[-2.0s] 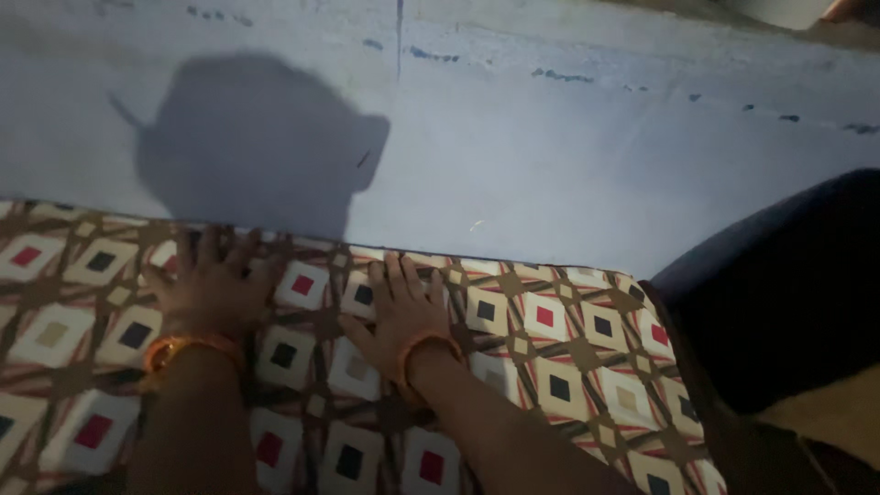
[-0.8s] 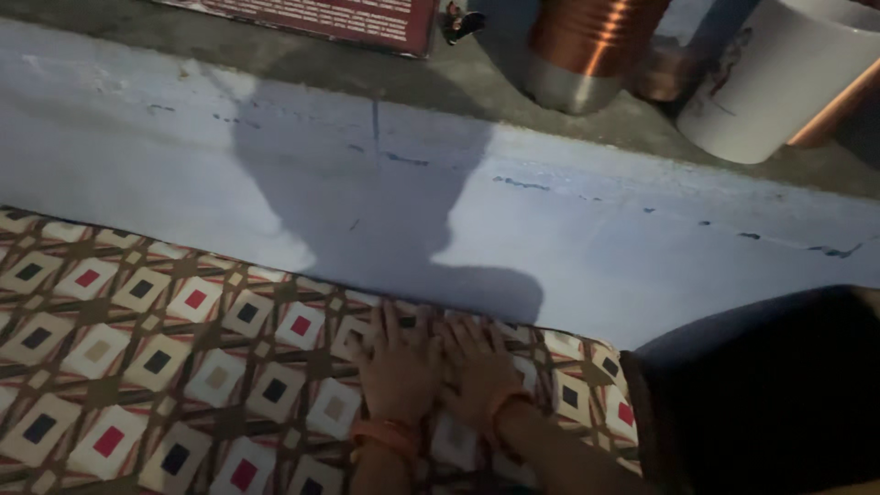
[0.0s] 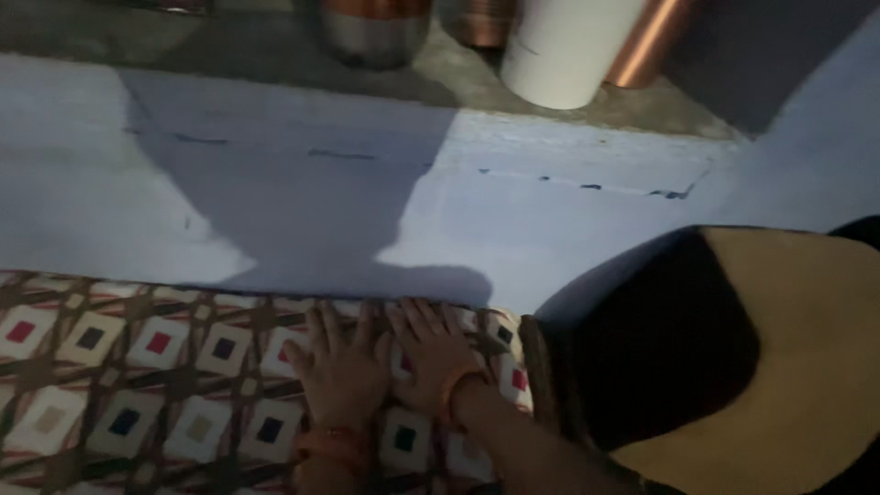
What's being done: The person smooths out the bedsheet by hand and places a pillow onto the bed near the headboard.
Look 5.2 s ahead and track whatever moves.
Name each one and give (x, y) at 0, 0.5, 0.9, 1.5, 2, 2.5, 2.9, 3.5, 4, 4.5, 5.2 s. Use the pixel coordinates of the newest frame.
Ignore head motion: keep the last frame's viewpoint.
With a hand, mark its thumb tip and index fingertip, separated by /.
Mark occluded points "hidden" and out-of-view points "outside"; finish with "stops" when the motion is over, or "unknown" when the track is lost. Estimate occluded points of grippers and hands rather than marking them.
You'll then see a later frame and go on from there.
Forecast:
left hand: (390, 335)/(363, 299) (427, 342)/(403, 307) (455, 357)/(430, 323) (459, 358)/(441, 323) (459, 358)/(437, 324) (472, 378)/(444, 335) (495, 434)/(458, 390) outside outside outside outside
right hand: (391, 384)/(397, 312) (429, 391)/(443, 316) (455, 380)/(463, 313) (463, 387)/(474, 311) (464, 388)/(474, 314) (472, 404)/(495, 324) (498, 429)/(498, 367) outside/(496, 478) outside outside outside

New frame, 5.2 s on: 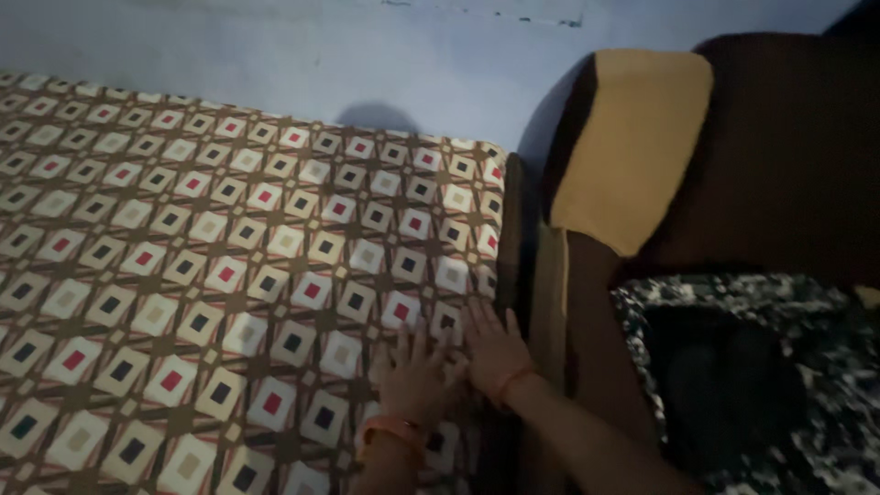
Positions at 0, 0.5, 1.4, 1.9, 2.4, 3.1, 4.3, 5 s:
left hand: (463, 364)/(445, 329) (458, 427)/(440, 384) outside outside outside outside outside outside
right hand: (460, 352)/(466, 309) (469, 421)/(452, 374) outside outside outside outside outside outside

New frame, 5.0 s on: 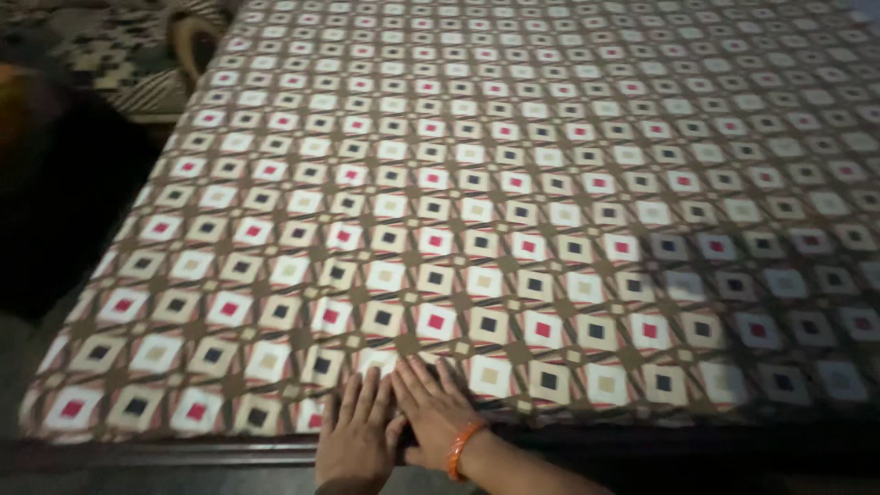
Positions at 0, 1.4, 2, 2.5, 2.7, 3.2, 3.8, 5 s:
left hand: (402, 419)/(385, 373) (217, 412)/(198, 371) (117, 412)/(88, 379) (78, 439)/(68, 388) (55, 426)/(68, 384) (61, 405)/(74, 380) (24, 454)/(48, 423) (66, 453)/(89, 448)
right hand: (406, 454)/(397, 374) (214, 452)/(212, 367) (131, 442)/(107, 370) (98, 444)/(83, 368) (116, 429)/(94, 366) (112, 398)/(109, 365) (69, 430)/(80, 389) outside/(88, 443)

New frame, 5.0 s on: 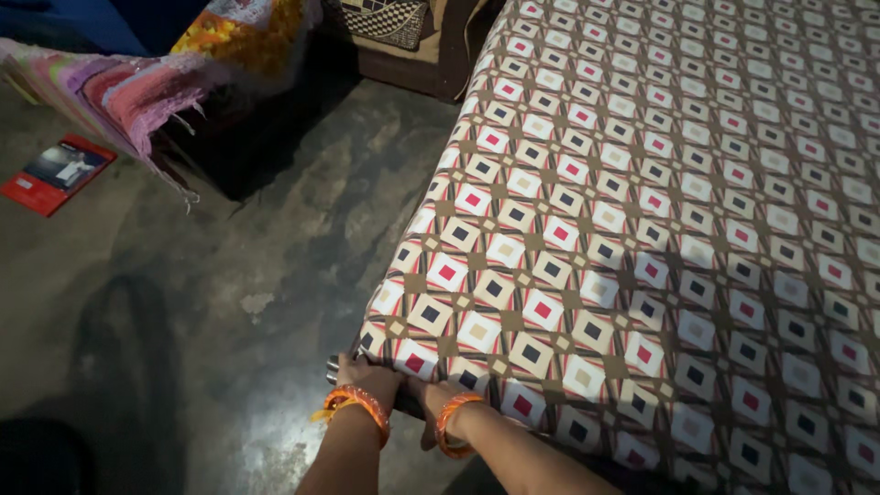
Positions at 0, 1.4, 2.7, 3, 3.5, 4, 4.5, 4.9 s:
left hand: (391, 389)/(397, 387) (395, 393)/(404, 365) (316, 247)/(326, 244) (196, 151)/(238, 138) outside outside outside outside
right hand: (430, 451)/(407, 387) (421, 409)/(412, 393) (345, 266)/(355, 234) (288, 194)/(294, 172) (347, 29)/(357, 13) outside outside outside

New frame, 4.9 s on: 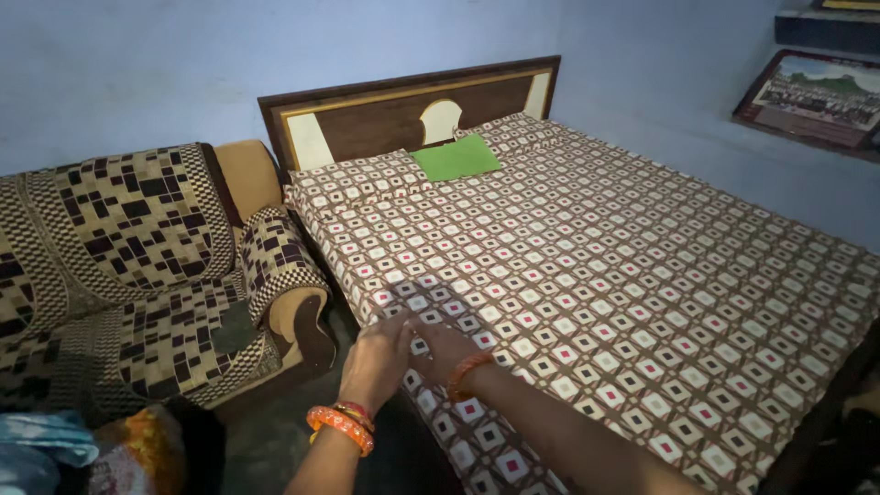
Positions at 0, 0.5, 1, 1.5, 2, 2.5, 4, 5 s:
left hand: (408, 328)/(407, 314) (382, 292)/(384, 278) (356, 215)/(358, 204) (342, 201)/(343, 191) (295, 186)/(298, 175) (271, 181)/(275, 172) (237, 225)/(234, 230) (229, 311)/(224, 312)
right hand: (408, 360)/(410, 324) (379, 316)/(379, 292) (361, 231)/(364, 210) (347, 220)/(346, 199) (302, 201)/(311, 182) (273, 188)/(278, 169) (239, 225)/(233, 216) (237, 302)/(235, 291)

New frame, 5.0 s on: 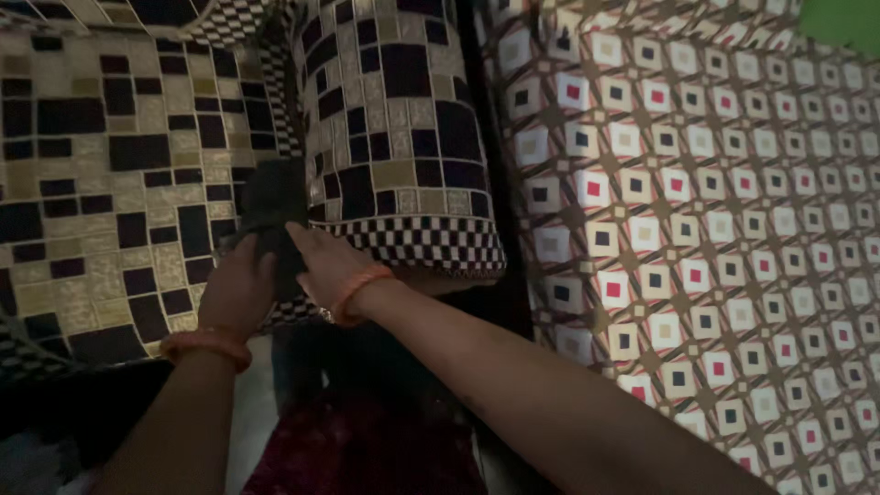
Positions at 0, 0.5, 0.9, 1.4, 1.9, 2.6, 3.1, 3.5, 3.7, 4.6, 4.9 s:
dark green cloth: (271, 220) (269, 212) (267, 217) (294, 195) (402, 101) outside outside outside outside outside outside
left hand: (270, 255)/(255, 238) (292, 249)/(263, 216) (301, 249)/(272, 241) (316, 216)/(280, 218) (492, 46)/(437, 26) unknown
right hand: (303, 278)/(295, 222) (313, 282)/(306, 229) (319, 284)/(311, 229) (340, 257)/(334, 173) (367, 218)/outside unknown

